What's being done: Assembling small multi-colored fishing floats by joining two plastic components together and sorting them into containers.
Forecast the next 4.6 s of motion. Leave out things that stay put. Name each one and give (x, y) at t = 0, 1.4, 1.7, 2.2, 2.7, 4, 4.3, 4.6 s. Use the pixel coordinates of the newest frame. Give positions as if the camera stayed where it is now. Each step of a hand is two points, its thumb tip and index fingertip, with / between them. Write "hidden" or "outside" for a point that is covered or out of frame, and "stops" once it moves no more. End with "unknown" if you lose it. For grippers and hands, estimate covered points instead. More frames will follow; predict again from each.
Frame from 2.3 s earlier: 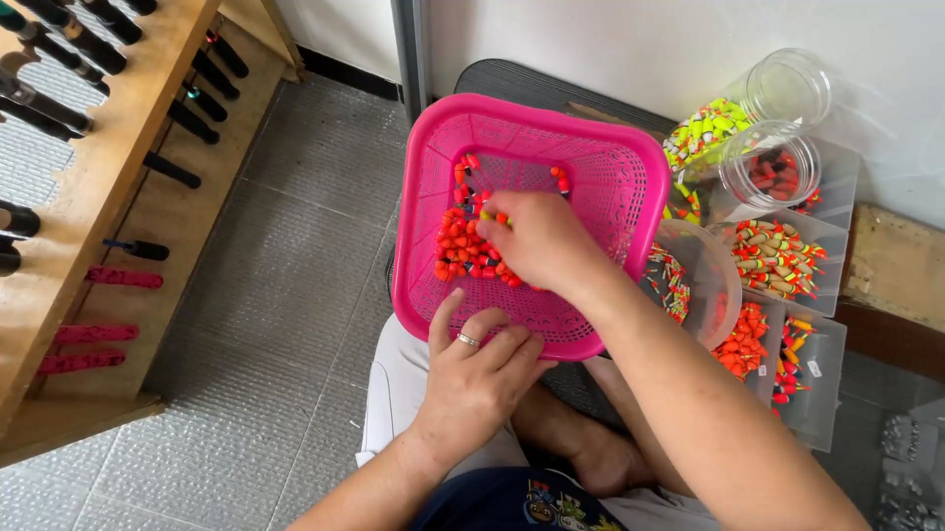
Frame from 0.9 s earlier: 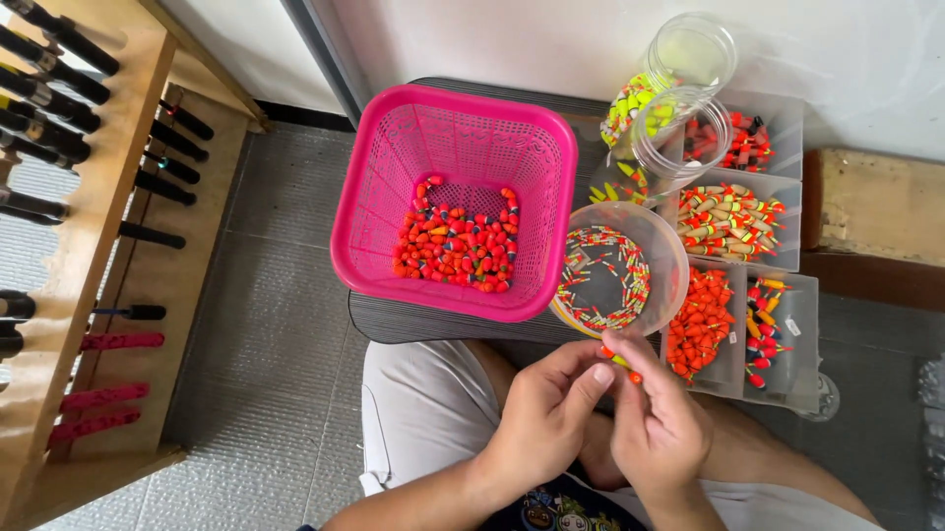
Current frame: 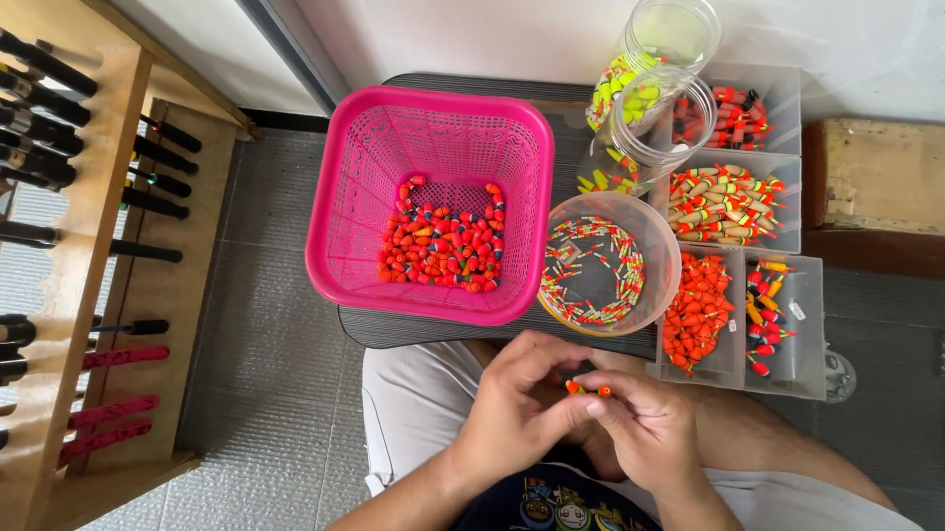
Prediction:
yellow and orange fishing float: (574, 388) (554, 365) (547, 352) (536, 339) (545, 336) (576, 323) (584, 327) (587, 327)
yellow and orange fishing float: (604, 391) (561, 349) (553, 336) (543, 325) (555, 322) (588, 313) (593, 316) hidden
thin striped float tip: hidden hidden hidden hidden (608, 256) (628, 272) (619, 300) (615, 315)
left hand: (601, 404)/(591, 359) (580, 347)/(591, 324) (571, 334)/(586, 314) (559, 325)/(571, 311) (571, 323)/(588, 316) (610, 320)/(622, 306) (617, 324)/(626, 308) (614, 326)/(623, 311)
right hand: (590, 400)/(583, 381) (588, 284)/(583, 284) (581, 300)/(579, 280) (576, 288)/(575, 301) (605, 266)/(603, 267) (625, 274)/(630, 251) (620, 298)/(626, 281) (621, 308)/(623, 299)

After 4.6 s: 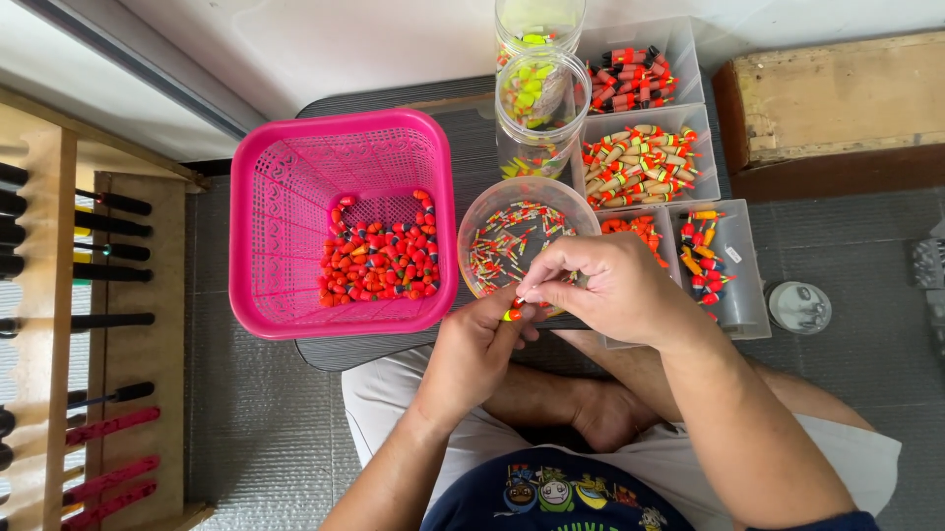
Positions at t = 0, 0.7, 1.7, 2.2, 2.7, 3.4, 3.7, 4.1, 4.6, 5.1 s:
yellow and orange fishing float: (511, 314) (530, 317) (520, 301) (505, 300) (504, 298) (514, 303) (521, 307) (519, 298) (587, 279) (590, 274)
yellow and orange fishing float: hidden hidden hidden (536, 303) hidden hidden hidden hidden (507, 310) (511, 298)
thin striped float tip: (520, 299) hidden (533, 282) (514, 282) (513, 280) (521, 284) (525, 282) (530, 278) (588, 254) (584, 250)
thin striped float tip: hidden hidden hidden (553, 259) (525, 289) hidden hidden hidden (508, 279) (504, 273)
left hand: (534, 308)/(543, 291) (528, 324)/(539, 307) (541, 303)/(549, 323) (524, 299)/(542, 299) (521, 294)/(538, 313) (524, 308)/(525, 294) (520, 318)/(517, 296) (531, 298)/(540, 324) (506, 289)/(540, 277) (427, 272)/(529, 259)
right hand: (525, 291)/(524, 283) (532, 295)/(539, 301) (550, 276)/(538, 275) (559, 263)/(534, 253) (532, 288)/(529, 285) (536, 289)/(524, 294) (533, 297)/(524, 302) (546, 299)/(538, 277) (595, 258)/(567, 248) (663, 214)/(571, 219)

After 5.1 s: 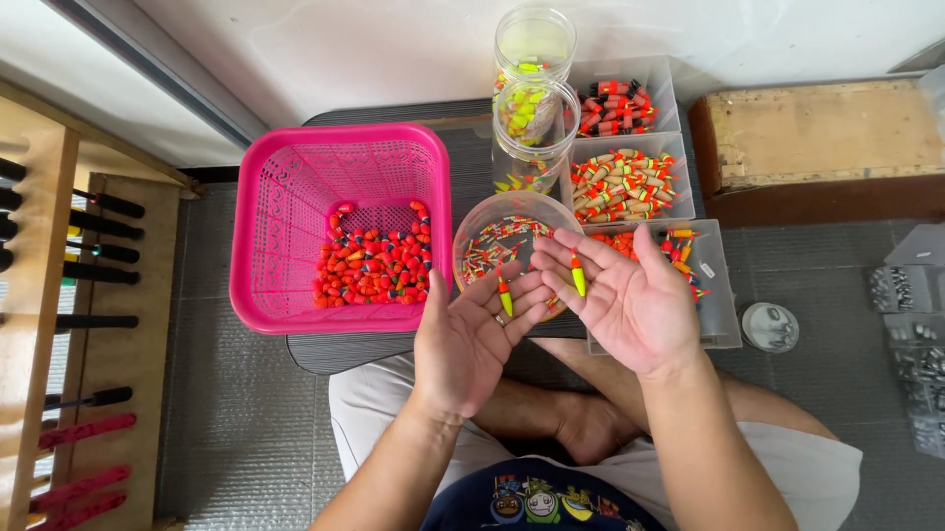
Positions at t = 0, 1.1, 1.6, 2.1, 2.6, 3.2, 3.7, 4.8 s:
pink plastic basket: (343, 229) (343, 229) (373, 274) (385, 271) (391, 269) stops
left hand: (427, 272)/(522, 265) (400, 172)/(403, 116) (244, 350)/(241, 296) (250, 355)/(239, 312) (253, 360)/(244, 316) stops
right hand: (645, 224)/(561, 228) (679, 351)/(642, 324) (493, 318)/(486, 310) (408, 294)/(405, 295) (391, 277)/(401, 283) (400, 294)/(392, 287) (341, 325)/(356, 311) (355, 294)/(341, 284)

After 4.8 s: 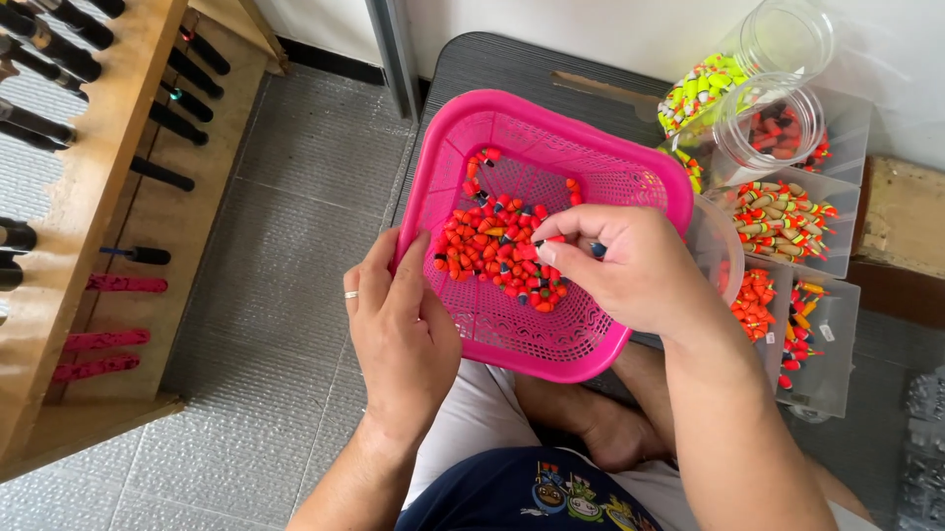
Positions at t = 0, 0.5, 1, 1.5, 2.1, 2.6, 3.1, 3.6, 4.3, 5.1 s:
left hand: (408, 285)/(424, 234) (415, 290)/(437, 239) (416, 291)/(439, 243) (415, 291)/(439, 243) (411, 298)/(431, 240) (410, 307)/(434, 241) (409, 308)/(429, 239) (411, 310)/(432, 240) (413, 314)/(433, 244) (412, 306)/(433, 240)
right hand: (543, 247)/(528, 232) (457, 257)/(463, 257) (485, 245)/(479, 234) (542, 220)/(531, 221) (545, 215)/(533, 199) (558, 267)/(547, 271) (583, 260)/(577, 269) (552, 267)/(552, 266) (526, 233)/(537, 224) (530, 199)/(533, 195)

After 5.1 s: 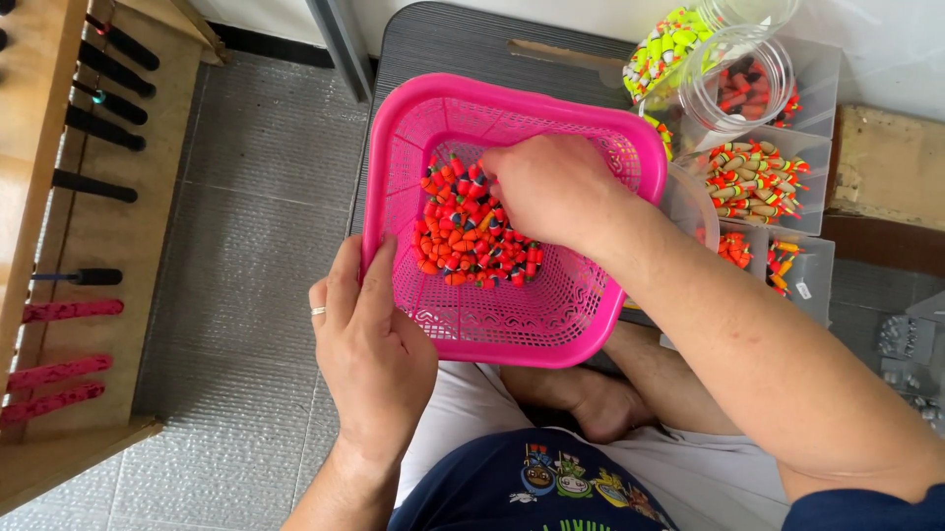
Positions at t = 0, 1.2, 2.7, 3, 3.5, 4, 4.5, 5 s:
pink plastic basket: (512, 218) (519, 216) (511, 213) (511, 213) (504, 208) (494, 184) stops
red and black fishing float: hidden hidden hidden hidden hidden (625, 345) (803, 329) (897, 332)
left hand: (374, 314)/(388, 242) (377, 313)/(394, 242) (372, 304)/(386, 231) (374, 305)/(386, 231) (372, 293)/(383, 220) (425, 233)/(403, 196) (654, 377)/(677, 355) (643, 372)/(660, 352)
right hand: (493, 185)/(498, 179) (533, 180)/(512, 172) (503, 152)/(490, 168) (485, 223)/(483, 232) (488, 229)/(485, 244) (632, 349)/(632, 342) (810, 336)/(786, 332) (894, 344)/(874, 345)

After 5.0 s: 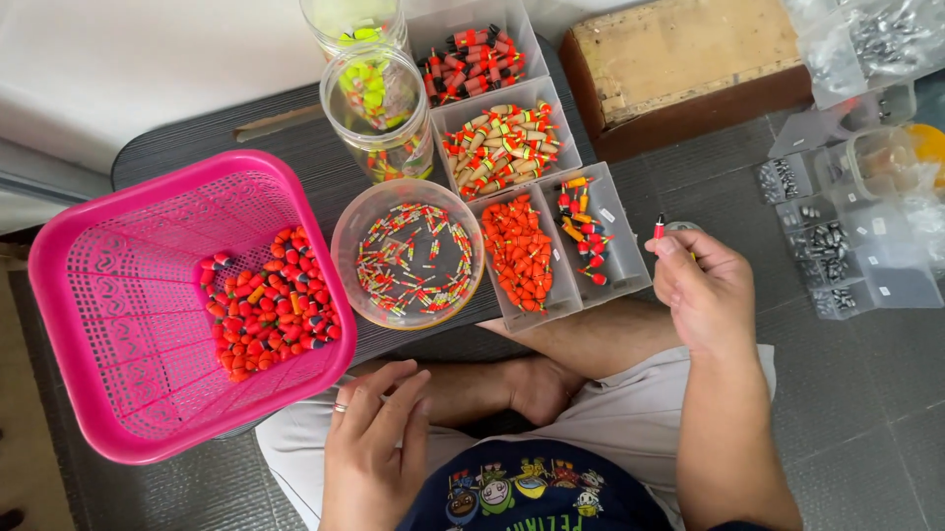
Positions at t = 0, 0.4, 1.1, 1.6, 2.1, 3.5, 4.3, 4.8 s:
yellow and orange fishing float: (691, 255) (663, 267) (634, 259) (646, 269) (629, 291) (625, 278) (521, 321) (496, 334)
red and black fishing float: (660, 229) (621, 246) (592, 245) (601, 250) (584, 274) (600, 277) stops
orange and black float body: hidden hidden hidden hidden hidden hidden (505, 347) (489, 358)
orange and black float body: hidden hidden hidden hidden hidden hidden (538, 344) (511, 363)
left hand: (421, 399)/(426, 373) (427, 394)/(432, 366) (387, 388)/(381, 357) (399, 388)/(400, 359) (455, 391)/(462, 363) (454, 405)/(465, 381) (479, 380)/(475, 346) (496, 375)/(487, 353)
right hand: (661, 242)/(651, 249) (626, 255)/(620, 260) (600, 251)/(592, 252) (608, 259)/(603, 261) (591, 283)/(586, 280) (610, 278)/(609, 282) (536, 278)/(484, 286) (486, 305)/(460, 303)

